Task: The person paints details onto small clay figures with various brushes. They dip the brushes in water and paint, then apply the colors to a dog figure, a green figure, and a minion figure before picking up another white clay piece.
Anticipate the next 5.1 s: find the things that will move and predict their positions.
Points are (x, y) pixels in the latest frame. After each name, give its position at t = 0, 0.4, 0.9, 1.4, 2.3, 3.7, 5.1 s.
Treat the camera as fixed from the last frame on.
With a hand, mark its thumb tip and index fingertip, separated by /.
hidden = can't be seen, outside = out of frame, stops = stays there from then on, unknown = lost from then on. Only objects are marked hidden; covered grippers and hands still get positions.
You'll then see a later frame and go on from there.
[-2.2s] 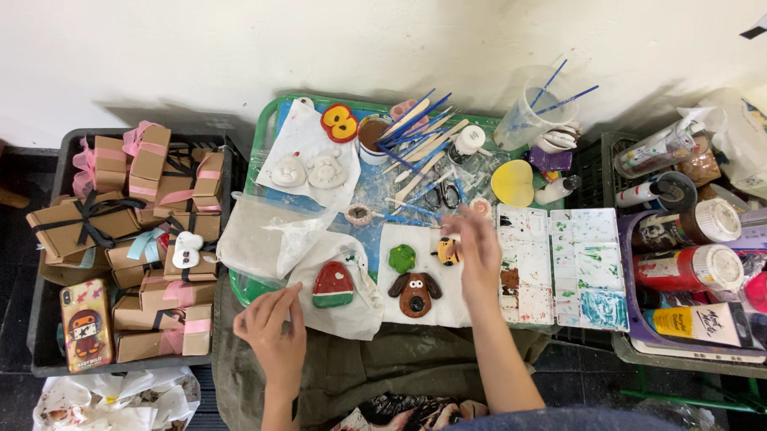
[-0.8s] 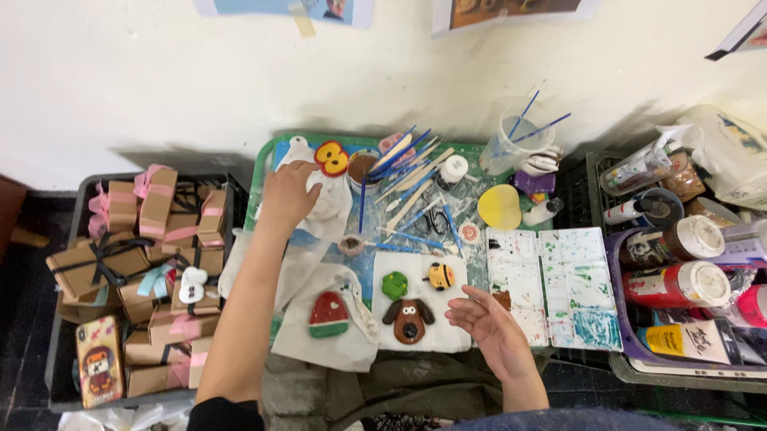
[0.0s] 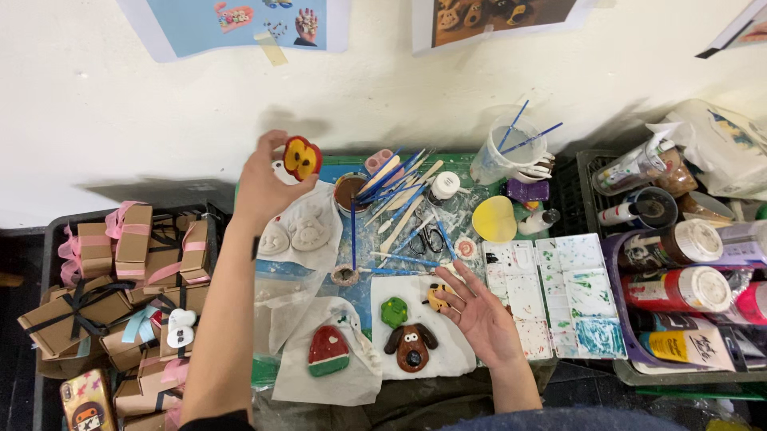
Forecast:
red and yellow clay apple half: (302, 158) (368, 221) (397, 264) (405, 241) (370, 237) stops
small round white clay figure: (272, 239) (272, 239) (272, 239) (272, 239) (272, 239) (263, 241) (345, 212)
left hand: (315, 180)/(285, 133) (380, 247)/(358, 185) (398, 300)/(396, 234) (277, 264)/(259, 243) (265, 247)/(252, 232) (277, 252)/(249, 221) (271, 237)/(269, 221)
right hand: (481, 283)/(454, 264) (454, 289)/(422, 271) (425, 276)/(409, 260) (427, 241)/(421, 232) (410, 211)/(407, 201) (345, 207)/(340, 198) (356, 189)/(325, 196)

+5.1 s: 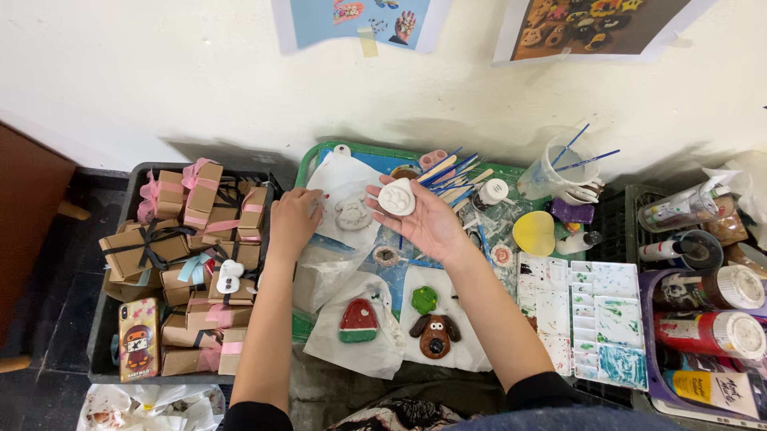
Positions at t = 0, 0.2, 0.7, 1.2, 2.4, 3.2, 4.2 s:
small round white clay figure: (397, 198) (398, 200) (405, 201) (416, 204) (416, 218) (393, 254) (407, 246)
larger white clay figure: (351, 214) (351, 214) (351, 214) (352, 214) (340, 198) (364, 220) (364, 225)
left hand: (318, 210)/(319, 195) (321, 198)/(328, 188) (324, 196)/(320, 197) (351, 233)/(346, 195) (327, 203)/(343, 181) (348, 233)/(370, 192) (352, 247)/(365, 197)
right hand: (413, 178)/(382, 180) (415, 181)/(382, 182) (422, 181)/(389, 182) (433, 185)/(401, 183) (433, 199)/(399, 196) (404, 235)/(385, 208) (431, 219)/(387, 216)

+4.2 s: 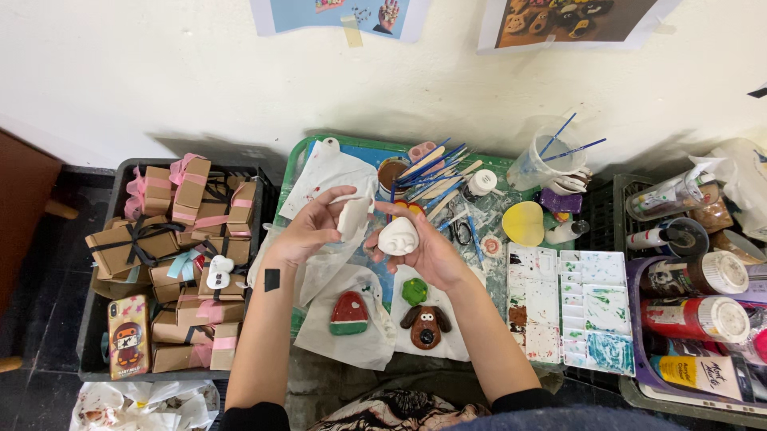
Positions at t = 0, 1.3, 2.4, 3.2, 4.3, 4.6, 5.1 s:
small round white clay figure: (398, 237) (396, 244) (380, 255) (399, 254) (434, 244) (421, 243) (380, 251)
larger white clay figure: (355, 217) (350, 209) (350, 208) (359, 208) (366, 211) (357, 217) (330, 208)
left hand: (342, 239)/(356, 189) (344, 226)/(342, 184) (347, 232)/(341, 187) (363, 237)/(338, 176) (349, 239)/(364, 202) (344, 237)/(354, 197) (332, 228)/(330, 187)
right hand: (422, 209)/(377, 207) (415, 226)/(374, 213) (391, 245)/(362, 210) (416, 241)/(374, 217) (470, 203)/(396, 211) (451, 202)/(389, 208) (391, 215)/(353, 216)

